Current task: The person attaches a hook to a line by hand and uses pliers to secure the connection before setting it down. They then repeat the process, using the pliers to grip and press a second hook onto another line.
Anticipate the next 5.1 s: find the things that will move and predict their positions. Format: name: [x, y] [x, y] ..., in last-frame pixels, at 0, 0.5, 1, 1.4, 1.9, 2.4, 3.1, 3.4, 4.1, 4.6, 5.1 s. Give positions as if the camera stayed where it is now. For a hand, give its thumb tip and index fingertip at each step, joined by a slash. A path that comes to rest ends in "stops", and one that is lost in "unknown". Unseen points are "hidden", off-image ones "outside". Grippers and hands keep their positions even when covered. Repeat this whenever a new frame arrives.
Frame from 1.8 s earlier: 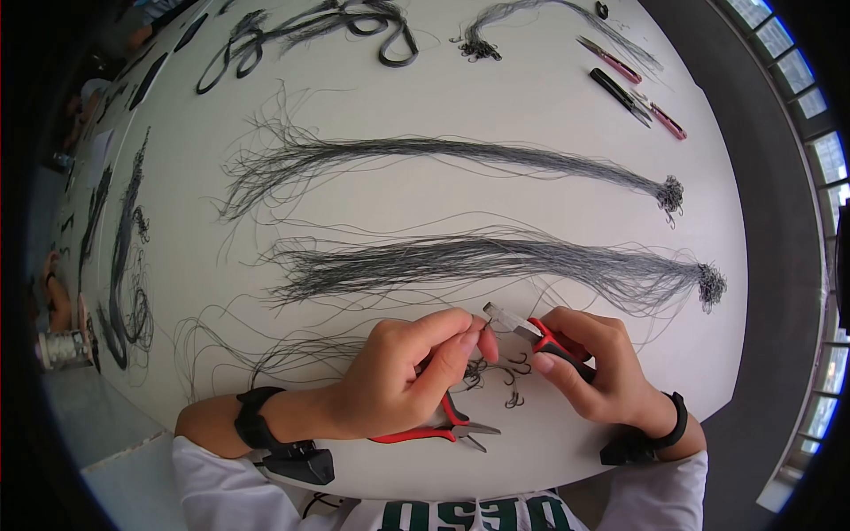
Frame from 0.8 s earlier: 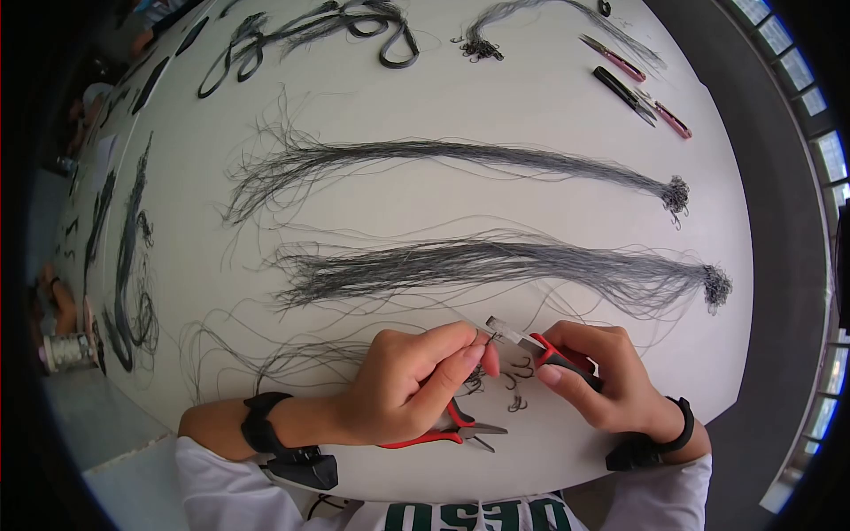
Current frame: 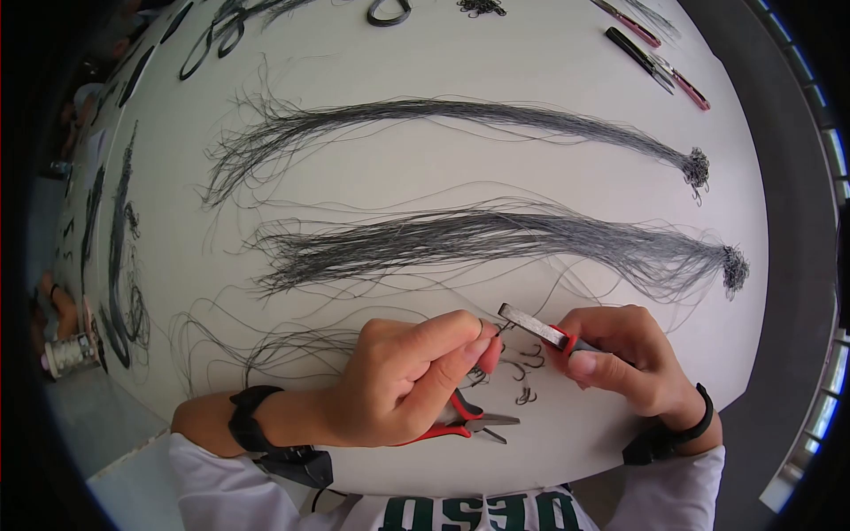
red and black flat-nose pliers: [567, 342] [574, 343] [575, 343] [563, 315] [557, 320] [576, 339] stops
fishing hook with thin line: [506, 327] [509, 326] [510, 326] [502, 328] [509, 335] [527, 379] [695, 418] [788, 372] [468, 473] [755, 391] [763, 313]
left hand: [476, 344]/[480, 362] [473, 337]/[445, 371] [469, 338]/[448, 373] [465, 347]/[461, 374] [479, 358]/[489, 384] [490, 388]/[510, 398] [337, 315]/[372, 339] [272, 340]/[321, 359] unknown
right hand: [564, 362]/[557, 369] [569, 362]/[559, 365] [573, 361]/[559, 365] [569, 343]/[583, 302] [552, 340]/[566, 297] [551, 387]/[551, 385] [713, 427]/[698, 426] [779, 317]/[756, 344] [500, 355]/[469, 335] [750, 320]/[731, 329] [743, 257]/[735, 260]

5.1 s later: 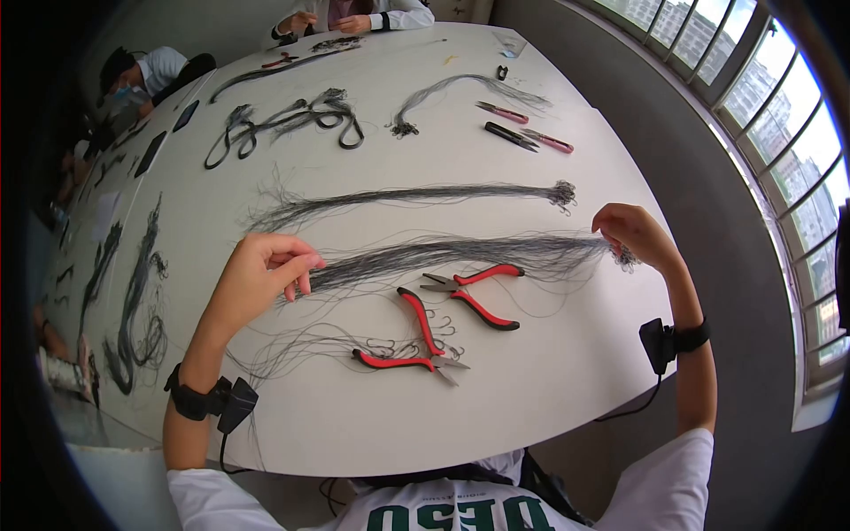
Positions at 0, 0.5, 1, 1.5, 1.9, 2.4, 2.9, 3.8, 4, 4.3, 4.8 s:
red and black needle-nose pliers: [417, 349] [417, 349] [415, 349] [393, 389] [380, 408] [349, 389] [356, 394] stops
fishing hook with thin line: hidden hidden hidden [442, 320] [432, 323] [432, 310] [429, 310] [394, 356] [422, 296] [439, 257] [429, 277]
left hand: [311, 258]/[318, 265] [299, 263]/[299, 250] [393, 375]/[389, 357] [352, 402]/[346, 397] [345, 418]/[343, 415] [321, 410]/[310, 407] [373, 369]/[372, 330] [359, 193]/[401, 182] [410, 270]/[443, 297] [405, 298]/[425, 358] [344, 237]/[425, 259]
right hand: [603, 226]/[598, 232] [608, 233]/[611, 234] [488, 308]/[501, 295] [475, 308]/[479, 295] [434, 319]/[429, 309] [433, 308]/[432, 301] [434, 307]/[427, 294] [429, 363]/[409, 350] [447, 314]/[423, 298] [463, 250]/[456, 237] [445, 273]/[450, 267]

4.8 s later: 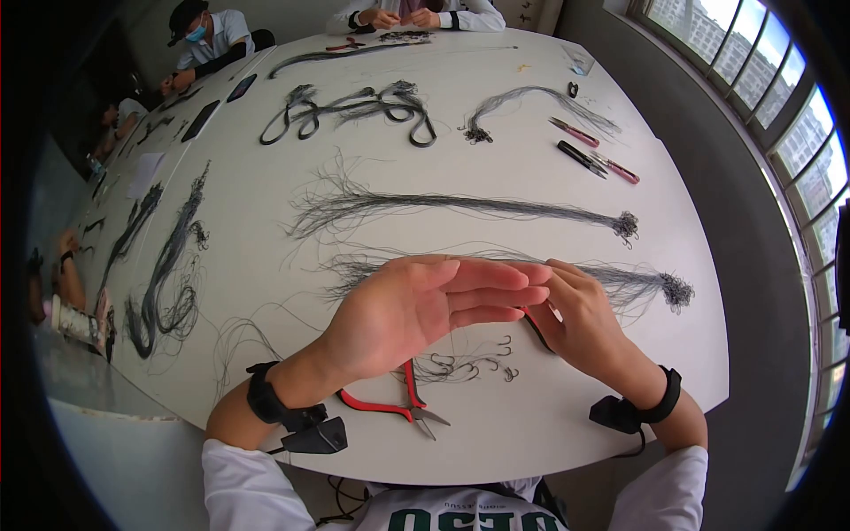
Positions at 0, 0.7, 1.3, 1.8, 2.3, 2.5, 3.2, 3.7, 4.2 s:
red and black flat-nose pliers: [537, 324] [537, 324] [537, 324] [537, 324] [537, 324] [537, 324] [522, 287] [518, 271] [494, 276]
fishing hook with thin line: [507, 300] [487, 321] [488, 319] [490, 319] [482, 311] [476, 305] [466, 287] [456, 278] [461, 279]
left hand: [446, 255]/[525, 290] [476, 324]/[484, 353] [479, 323]/[491, 347] [474, 322]/[487, 342] [467, 319]/[479, 331] [463, 314]/[475, 328] [456, 289]/[472, 314] [446, 282]/[462, 303] [449, 283]/[469, 301]
right hand: [521, 296]/[528, 292] [519, 343]/[502, 316] [513, 325]/[500, 303] [515, 322]/[509, 307] [516, 313]/[513, 299] [521, 302]/[528, 288] [545, 317]/[547, 300] [531, 316]/[538, 299] [498, 319]/[516, 310]

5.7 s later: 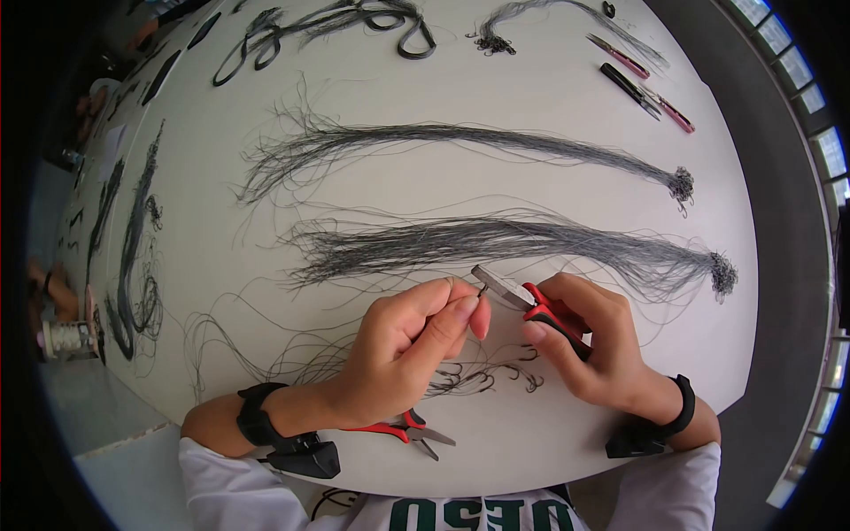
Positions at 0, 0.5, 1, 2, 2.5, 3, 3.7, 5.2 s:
red and black flat-nose pliers: [542, 311] [544, 308] [543, 316] [543, 319] [546, 316] [549, 314] [571, 299] [534, 310]
fishing hook with thin line: [482, 289] [483, 287] [485, 296] [485, 300] [486, 297] [487, 298] [486, 293] [526, 370]
left hand: [468, 303]/[477, 335] [465, 304]/[475, 334] [470, 309]/[483, 338] [467, 315]/[494, 330] [467, 313]/[489, 334] [465, 312]/[477, 336] [460, 310]/[474, 339] [494, 368]/[511, 360]
right hand: [526, 330]/[538, 308] [528, 327]/[541, 307] [527, 339]/[538, 313] [523, 348]/[538, 315] [528, 341]/[541, 317] [532, 337]/[541, 316] [550, 327]/[560, 287] [536, 368]/[540, 368]

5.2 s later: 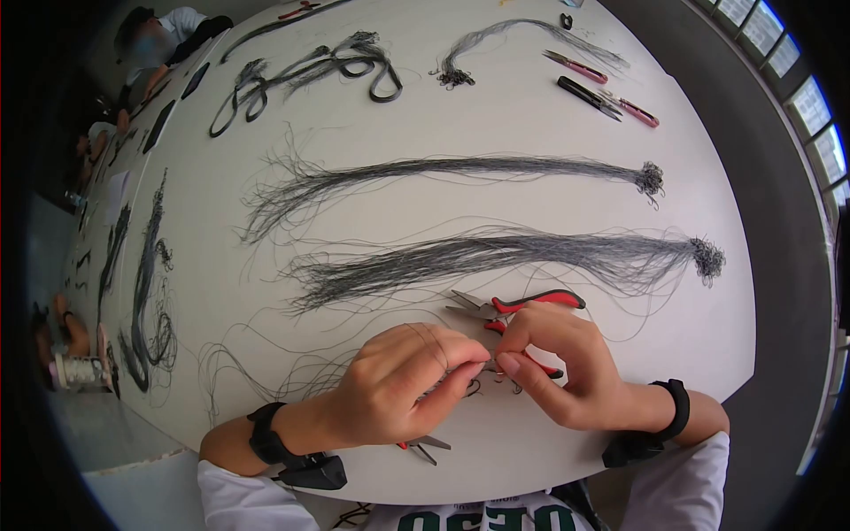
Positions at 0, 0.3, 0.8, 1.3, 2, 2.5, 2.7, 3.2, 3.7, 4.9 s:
fishing hook with thin line: [494, 364] [494, 363] [491, 366] [492, 364] [489, 360] [490, 358] [491, 361] [555, 272] [705, 238] [705, 244]
left hand: [466, 365]/[476, 354] [464, 366]/[475, 357] [463, 370]/[476, 360] [467, 368]/[474, 356] [466, 362]/[471, 353] [461, 361]/[473, 349] [465, 365]/[472, 355] [429, 340]/[438, 352] [336, 244]/[344, 254] [401, 364]/[406, 348]
right hand: [504, 362]/[508, 361] [503, 363]/[504, 368] [498, 365]/[498, 366] [502, 362]/[498, 373] [503, 365]/[500, 378] [515, 355]/[510, 377] [509, 357]/[504, 378] [564, 265]/[563, 274] [697, 226]/[696, 237] [708, 240]/[710, 245]

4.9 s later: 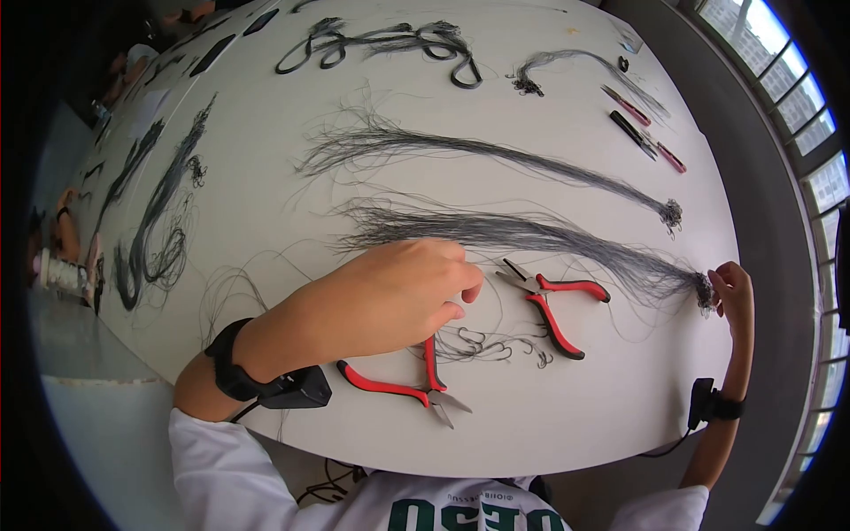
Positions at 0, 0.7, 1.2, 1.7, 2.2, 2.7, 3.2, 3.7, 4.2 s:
left hand: [456, 312]/[461, 299] [521, 325]/[512, 311] [511, 326]/[508, 315] [514, 324]/[513, 308] [516, 329]/[515, 316] [526, 316]/[528, 308] [524, 305]/[527, 299] [533, 308]/[539, 295] [535, 310]/[533, 301]
right hand: [711, 277]/[712, 282] [558, 328]/[571, 314] [568, 313]/[582, 309] [551, 327]/[554, 312] [549, 331]/[554, 316] [555, 328]/[555, 309] [558, 321]/[554, 310] [554, 330]/[549, 321] [555, 326]/[558, 305]

